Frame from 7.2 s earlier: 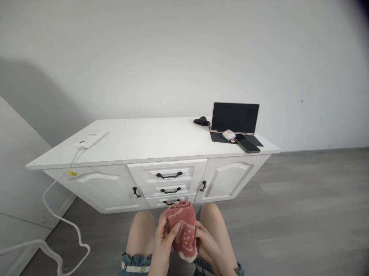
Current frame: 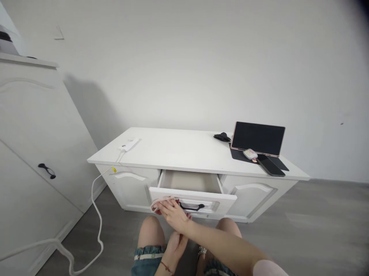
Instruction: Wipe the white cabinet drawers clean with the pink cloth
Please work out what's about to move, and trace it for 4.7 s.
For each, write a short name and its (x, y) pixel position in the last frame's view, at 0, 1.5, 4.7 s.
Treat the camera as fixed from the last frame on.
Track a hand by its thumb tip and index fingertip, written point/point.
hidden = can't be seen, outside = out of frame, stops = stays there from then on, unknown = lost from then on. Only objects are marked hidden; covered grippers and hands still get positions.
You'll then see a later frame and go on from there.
pink cloth: (162, 205) (187, 195) hidden
white drawer with black handle: hidden (190, 199) (190, 181)
right hand: (163, 216)/(158, 210) (186, 208)/(181, 203) unknown

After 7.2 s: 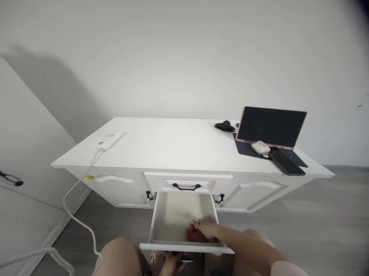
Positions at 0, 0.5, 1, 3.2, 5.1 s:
pink cloth: (196, 233) (150, 220) (175, 220) (192, 225) hidden
white drawer with black handle: (186, 250) (186, 233) (185, 218) (185, 218) (185, 197)
right hand: (206, 237)/(194, 229) (163, 225)/(155, 216) (175, 229)/(170, 225) (192, 220)/(191, 219) unknown

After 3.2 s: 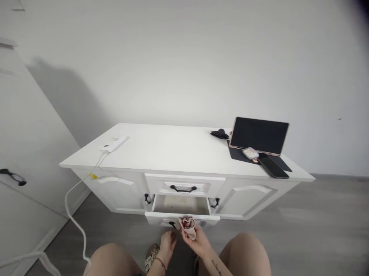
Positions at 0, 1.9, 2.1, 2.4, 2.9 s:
pink cloth: (188, 226) hidden (217, 242) (202, 243) (196, 267)
white drawer with black handle: (182, 220) (183, 199) stops
left hand: (175, 230)/(172, 228) (188, 206)/(188, 209) (195, 229)/(198, 232) (192, 265)/(184, 242) (194, 272)/(186, 249)

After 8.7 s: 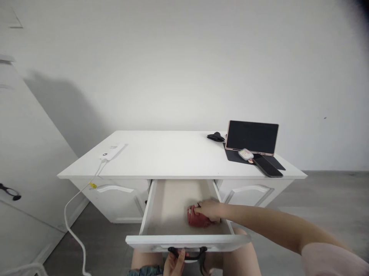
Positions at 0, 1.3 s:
white drawer with black handle: (188, 243) (187, 209)
left hand: (183, 249)/(182, 254) (182, 215)/(181, 215)
right hand: (212, 222)/(197, 215) (208, 215)/(195, 210)

